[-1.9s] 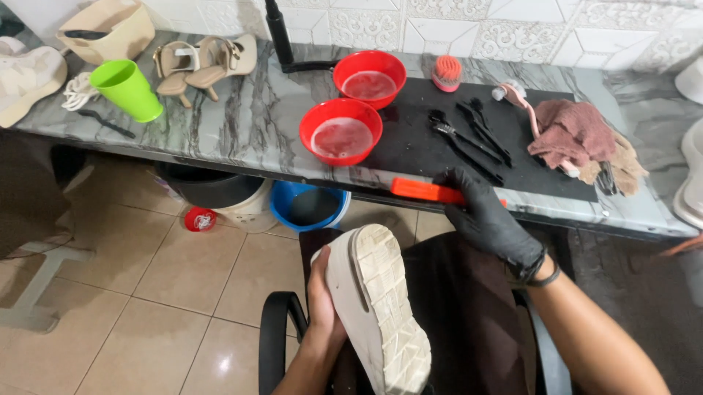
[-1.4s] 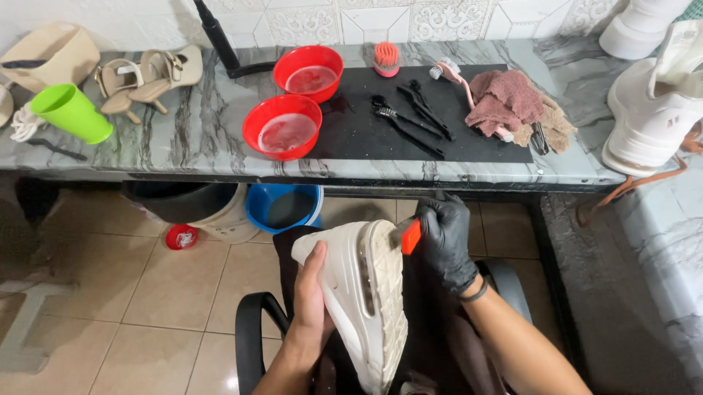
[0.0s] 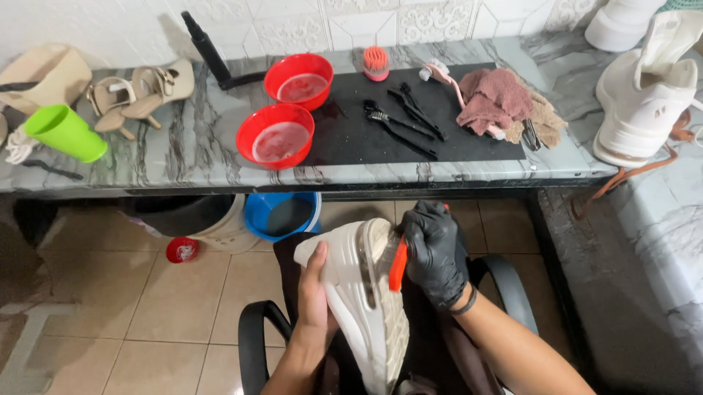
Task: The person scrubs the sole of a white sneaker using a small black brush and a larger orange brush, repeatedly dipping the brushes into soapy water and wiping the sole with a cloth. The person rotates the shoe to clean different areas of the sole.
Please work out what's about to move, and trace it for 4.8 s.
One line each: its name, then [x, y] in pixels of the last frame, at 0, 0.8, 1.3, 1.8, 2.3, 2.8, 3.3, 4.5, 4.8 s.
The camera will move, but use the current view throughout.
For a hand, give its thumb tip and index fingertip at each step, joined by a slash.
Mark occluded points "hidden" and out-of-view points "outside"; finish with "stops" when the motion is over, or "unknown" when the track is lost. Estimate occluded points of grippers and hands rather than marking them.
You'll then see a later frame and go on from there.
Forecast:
white sneaker with dirty sole: [362, 298] [356, 295] [356, 285] [356, 294] [361, 288] [356, 288] [363, 283] [338, 284] [329, 287]
long orange brush: [415, 241] [437, 201] [406, 230] [438, 206] [407, 226] [437, 185] [409, 212] [319, 111] [317, 106]
left hand: [318, 237]/[347, 226] [314, 232]/[329, 230] [313, 230]/[338, 226] [305, 240]/[334, 232] [311, 235]/[346, 227] [305, 241]/[335, 232] [313, 242]/[344, 233] [283, 244]/[312, 234] [275, 245]/[306, 231]
right hand: [413, 213]/[417, 234] [420, 193]/[422, 206] [403, 212]/[401, 233] [426, 199]/[427, 216] [406, 204]/[410, 224] [421, 180]/[428, 199] [415, 197]/[419, 220] [326, 116]/[307, 116] [328, 112]/[304, 101]

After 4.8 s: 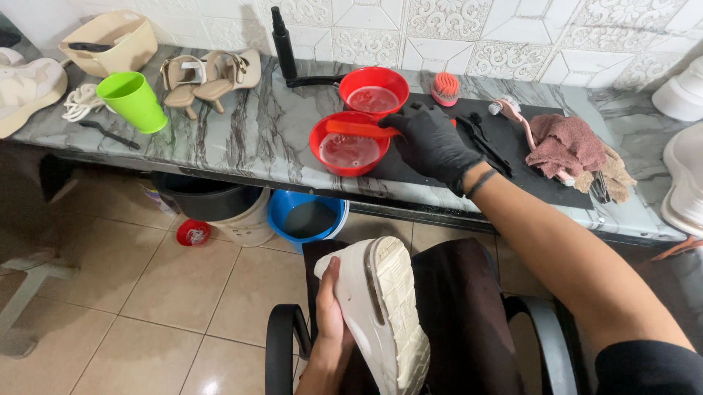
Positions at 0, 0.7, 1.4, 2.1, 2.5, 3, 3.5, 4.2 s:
white sneaker with dirty sole: [380, 312] [420, 320] [428, 316] [418, 318] [414, 324] [415, 323] [409, 327] [409, 319]
long orange brush: [391, 129] [486, 248] [501, 246] [488, 257] [491, 252] [493, 253] [482, 261] [483, 247]
left hand: [332, 259]/[361, 250] [391, 264]/[403, 254] [406, 267]/[413, 254] [401, 256]/[406, 246] [390, 262]/[393, 249] [389, 257]/[397, 245] [387, 259]/[394, 245] [383, 262]/[394, 252]
right hand: [401, 137]/[380, 123] [486, 231]/[496, 254] [504, 229]/[505, 249] [485, 237]/[489, 262] [488, 233]/[490, 248] [490, 225]/[499, 250] [480, 231]/[486, 255] [480, 228]/[484, 247]

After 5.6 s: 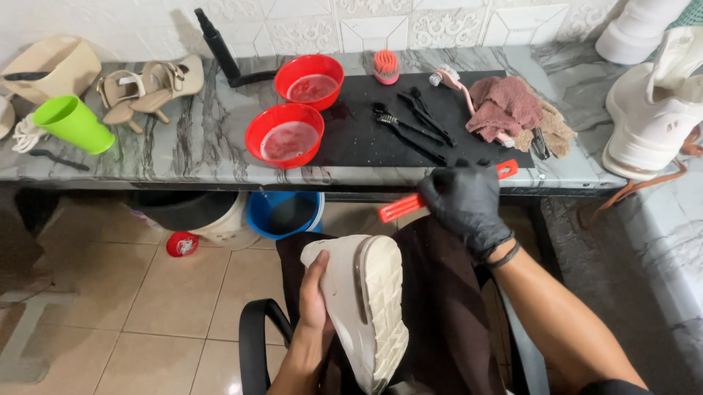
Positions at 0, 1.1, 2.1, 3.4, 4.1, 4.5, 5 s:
white sneaker with dirty sole: [362, 307] [357, 308] [362, 312] [376, 306] stops
long orange brush: [448, 191] [448, 207] [428, 233] [435, 177] [416, 208] [406, 235] [421, 240]
left hand: [325, 257]/[346, 248] [316, 257]/[343, 251] [319, 253]/[347, 247] [343, 237]/[370, 236] [341, 240]/[368, 240] [345, 240]/[375, 238] [346, 244]/[370, 243]
right hand: [421, 185]/[436, 206] [432, 198]/[437, 217] [426, 204]/[428, 228] [412, 173]/[429, 183] [404, 197]/[426, 209] [400, 201]/[419, 209] [415, 198]/[427, 212]

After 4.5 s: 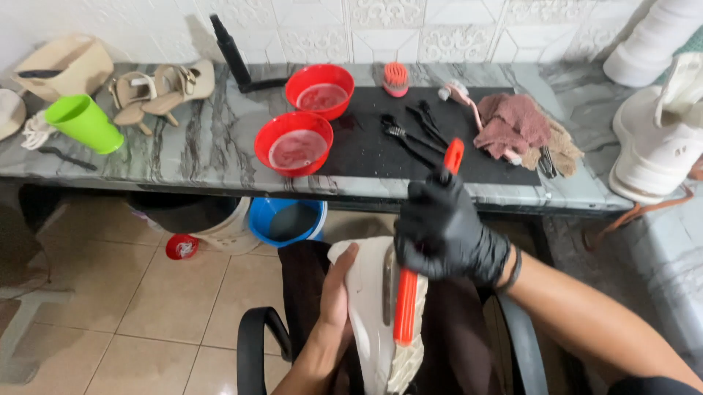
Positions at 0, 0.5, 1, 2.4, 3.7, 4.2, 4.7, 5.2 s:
white sneaker with dirty sole: [380, 313] [382, 316] [380, 318] [335, 281] [370, 288] [346, 301] [345, 278] [334, 272]
long orange brush: [421, 244] [433, 249] [466, 212] [392, 141] stops
dusty pink cloth: [512, 125] [512, 125] [512, 125] [510, 121] [429, 228] [512, 139] [488, 132] [488, 132]
small black brush: [417, 139] [417, 139] [417, 139] [417, 139] [417, 139] [417, 139] [407, 127] [344, 85]
left hand: [351, 244]/[382, 242] [352, 248]/[376, 247] [344, 252]/[367, 247] [294, 240]/[303, 238] [327, 228]/[349, 214] [288, 250]/[312, 235] [293, 239]/[322, 237] [287, 244]/[324, 239]
right hand: [411, 207]/[431, 216] [427, 205]/[438, 220] [447, 185]/[460, 212] [513, 119]/[529, 106] [454, 247]/[443, 203] [518, 147]/[517, 113] [412, 133]/[430, 140] [358, 98]/[345, 88]

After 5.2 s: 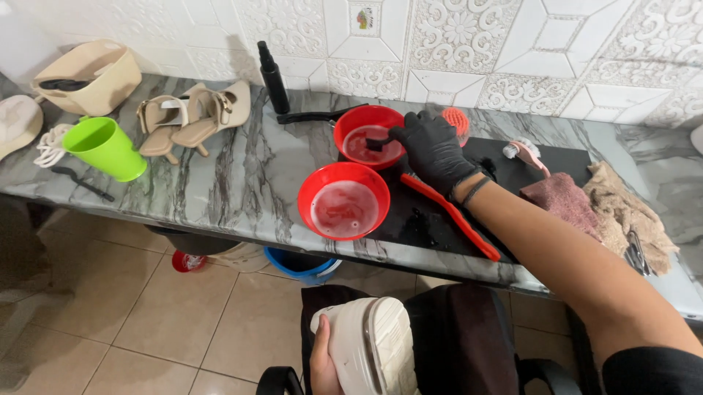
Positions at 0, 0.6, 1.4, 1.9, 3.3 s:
white sneaker with dirty sole: [371, 351] [364, 381] outside outside outside
small black brush: [402, 138] [394, 201] [539, 376] outside outside
left hand: [321, 314]/[360, 305] [299, 327]/[340, 309] [349, 353]/[389, 330] [355, 352]/[383, 334] [341, 340]/[376, 325]
right hand: [407, 144]/[394, 132] [413, 200]/[395, 191] [492, 353]/[502, 351] [482, 375]/[483, 376] [451, 361]/[449, 351]

